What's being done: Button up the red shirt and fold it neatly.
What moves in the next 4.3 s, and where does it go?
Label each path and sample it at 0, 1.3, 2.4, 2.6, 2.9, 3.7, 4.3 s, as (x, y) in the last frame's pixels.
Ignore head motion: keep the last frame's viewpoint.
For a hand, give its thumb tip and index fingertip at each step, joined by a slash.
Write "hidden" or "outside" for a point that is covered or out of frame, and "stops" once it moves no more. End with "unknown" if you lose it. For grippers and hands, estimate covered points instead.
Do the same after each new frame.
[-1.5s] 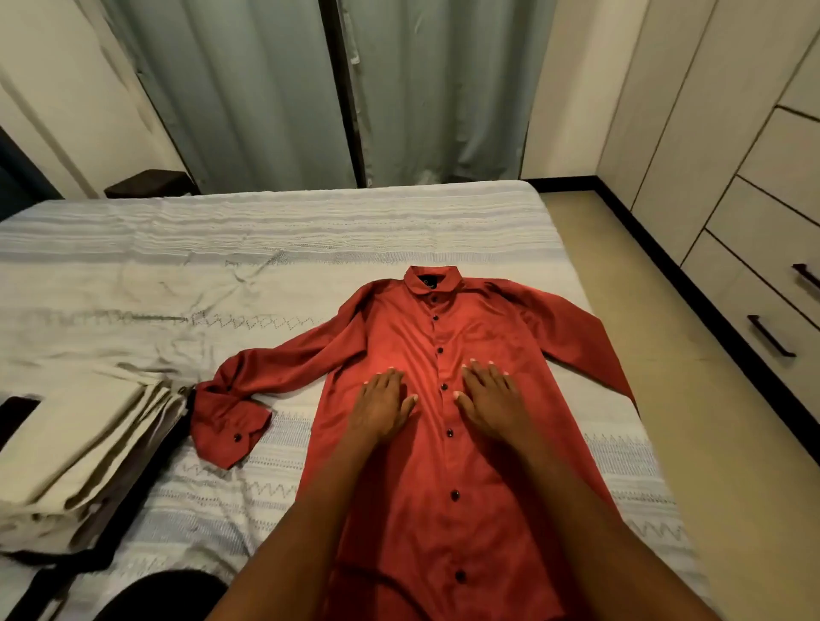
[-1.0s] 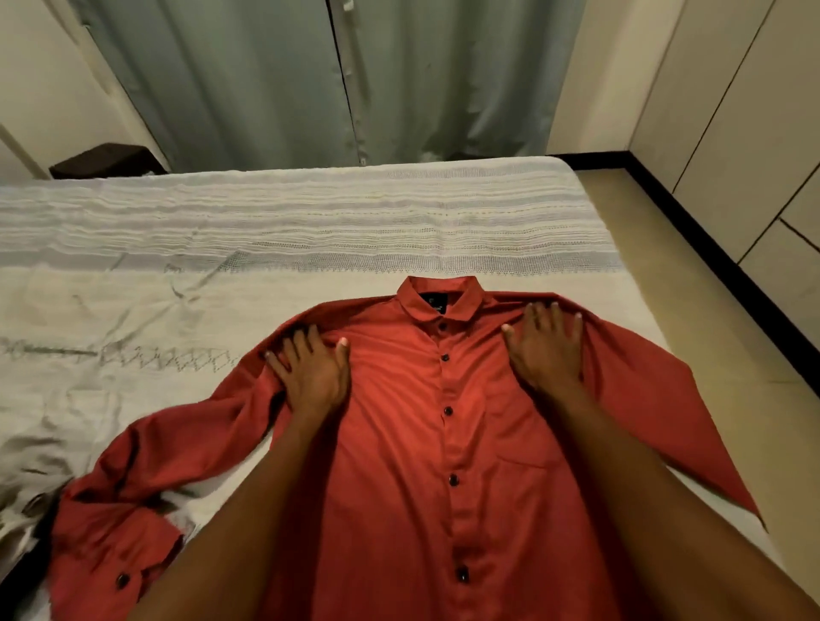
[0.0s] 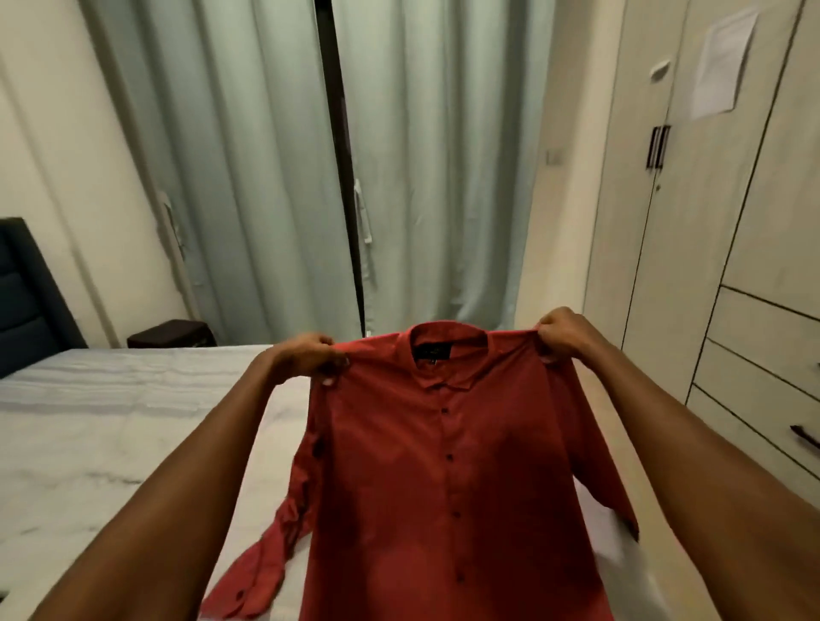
red button-up shirt: (451, 493) (428, 228) outside outside outside outside (448, 585)
left hand: (343, 363)/(336, 365) (312, 172)/(316, 179) outside outside outside (308, 619)/(287, 603) (314, 495)/(307, 510)
right hand: (545, 340)/(542, 350) (540, 139)/(531, 153) outside outside outside outside (347, 553)/(342, 554)

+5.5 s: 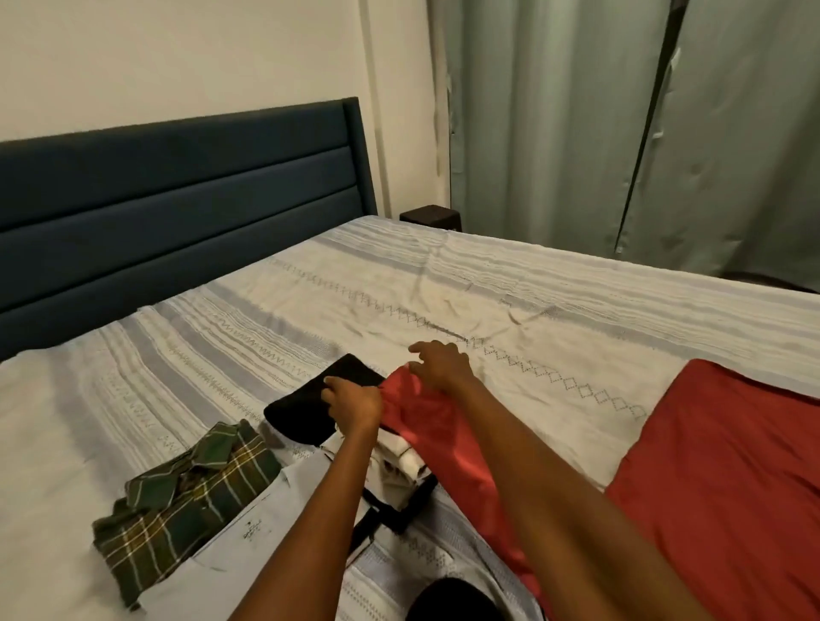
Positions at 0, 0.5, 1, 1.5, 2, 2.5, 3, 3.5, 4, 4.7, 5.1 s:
red button-up shirt: (717, 519) outside (799, 605) (746, 547) (772, 538) (788, 536) (774, 546) (784, 547) (767, 529) (785, 564) outside
left hand: (362, 390)/(333, 382) (485, 432)/(493, 427) (610, 487)/(590, 483) (685, 386)/(673, 370) (737, 364)/(730, 368) (699, 376)/(682, 370) (667, 360)/(644, 360) (692, 369)/(677, 366) (780, 392)/(775, 373) (744, 478)/(712, 442) (717, 556)/(668, 498)
right hand: (407, 366)/(411, 349) (519, 429)/(511, 422) (687, 487)/(693, 486) (797, 407)/(793, 397) outside outside outside outside outside outside outside

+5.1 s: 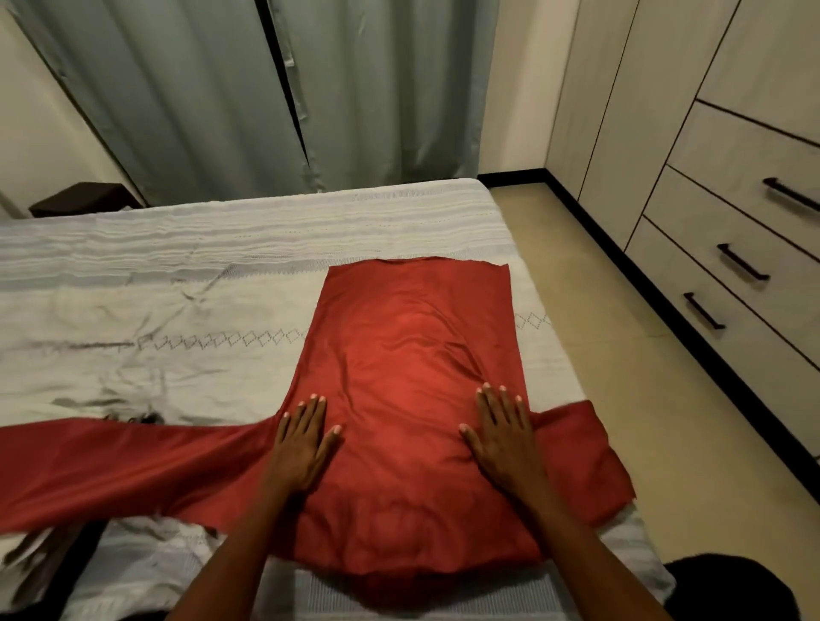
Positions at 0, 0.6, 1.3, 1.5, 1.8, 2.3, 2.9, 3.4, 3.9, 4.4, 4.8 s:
red button-up shirt: (410, 416) (407, 450) (413, 463) (416, 462) (406, 470) (398, 453) (405, 441) (404, 449) (374, 486) (364, 461) (368, 460)
left hand: (336, 430)/(321, 400) (308, 540)/(274, 461) (467, 596)/(474, 508) outside/(474, 540) (491, 581)/(485, 511) (522, 463)/(537, 435) (583, 425)/(558, 423) (602, 432)/(589, 442) (488, 397)/(477, 409) (378, 451)/(373, 447) (377, 486)/(354, 484)
right hand: (465, 429)/(481, 406) (473, 515)/(501, 467) (526, 543)/(546, 503) (504, 586)/(512, 530) (553, 568)/(571, 529) (634, 558)/(645, 553) (653, 529)/(652, 546) (645, 535)/(634, 531) (480, 508)/(469, 530) (342, 557)/(337, 581) (452, 601)/(483, 558)

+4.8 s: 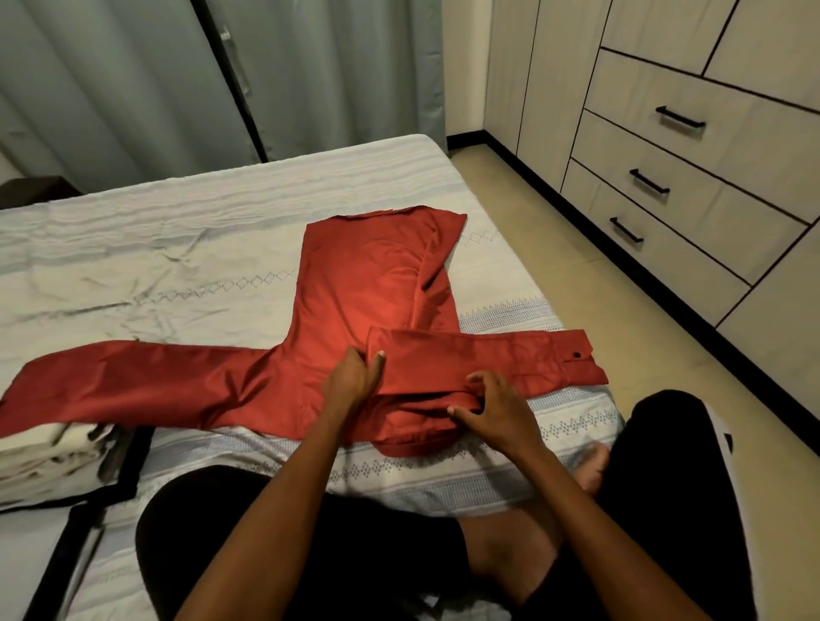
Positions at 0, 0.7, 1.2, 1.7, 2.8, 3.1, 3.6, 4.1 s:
red button-up shirt: (372, 333) (374, 337) (374, 334) (379, 317) (378, 309) (381, 313) (368, 311) (371, 320)
left hand: (381, 353)/(361, 362) (360, 383)/(358, 368) (397, 329)/(401, 331) (438, 245)/(430, 248) (401, 211)/(399, 214) (407, 210)/(388, 217) (401, 275)/(399, 284) (408, 305)/(399, 322)
right hand: (450, 410)/(468, 382) (478, 412)/(480, 411) (441, 320)/(448, 327) (455, 238)/(454, 238) (421, 211)/(426, 213) (428, 205)/(433, 201) (434, 249)/(442, 248) (451, 293)/(443, 294)

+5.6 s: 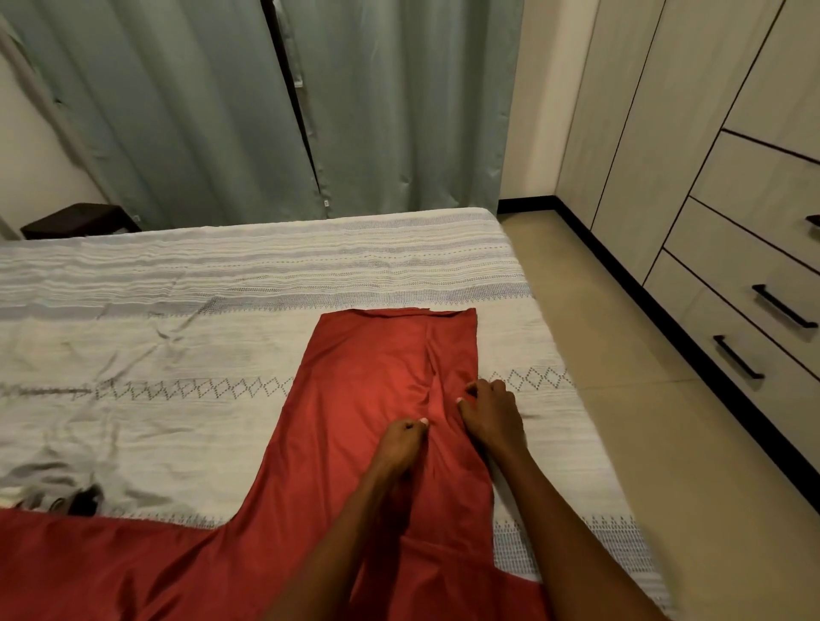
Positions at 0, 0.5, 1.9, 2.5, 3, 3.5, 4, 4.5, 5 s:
red button-up shirt: (365, 487) (371, 482) (383, 471) (387, 459) (390, 453) (391, 453) (388, 468) (384, 479) (379, 485)
left hand: (423, 419)/(424, 437) (467, 382)/(453, 365) (436, 334)/(434, 340) (439, 327)/(441, 333) (436, 329)/(438, 335) (438, 316)/(434, 329) (435, 328)/(429, 350) (441, 362)/(428, 374) (432, 376)/(425, 384)
right hand: (462, 400)/(469, 393) (503, 364)/(494, 365) (475, 333)/(470, 348) (465, 322)/(464, 339) (472, 321)/(473, 337) (475, 318)/(475, 339) (472, 333)/(475, 345) (473, 367)/(478, 379) (467, 383)/(482, 396)

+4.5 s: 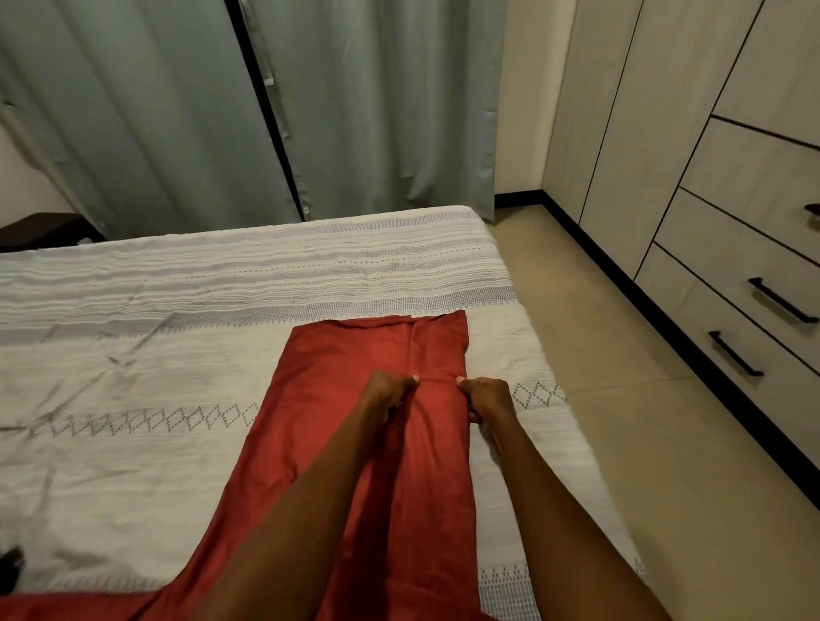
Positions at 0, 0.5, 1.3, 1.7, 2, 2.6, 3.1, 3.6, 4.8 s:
red button-up shirt: (359, 519) (351, 528) (335, 539) (330, 550) (322, 553) (327, 575) (319, 568) (346, 527) (330, 544)
left hand: (420, 381)/(406, 395) (411, 396)/(402, 407) (415, 486)/(388, 488) (396, 494)/(391, 500) (397, 493)/(391, 507) (400, 550)/(365, 542) (396, 542)/(405, 494) (424, 422)/(412, 388) (398, 455)/(398, 449)
right hand: (457, 385)/(461, 399) (449, 404)/(466, 419) (449, 473)/(466, 493) (467, 468)/(469, 499) (461, 479)/(476, 508) (468, 539)/(484, 539) (443, 537)/(447, 506) (429, 413)/(430, 385) (489, 458)/(497, 436)

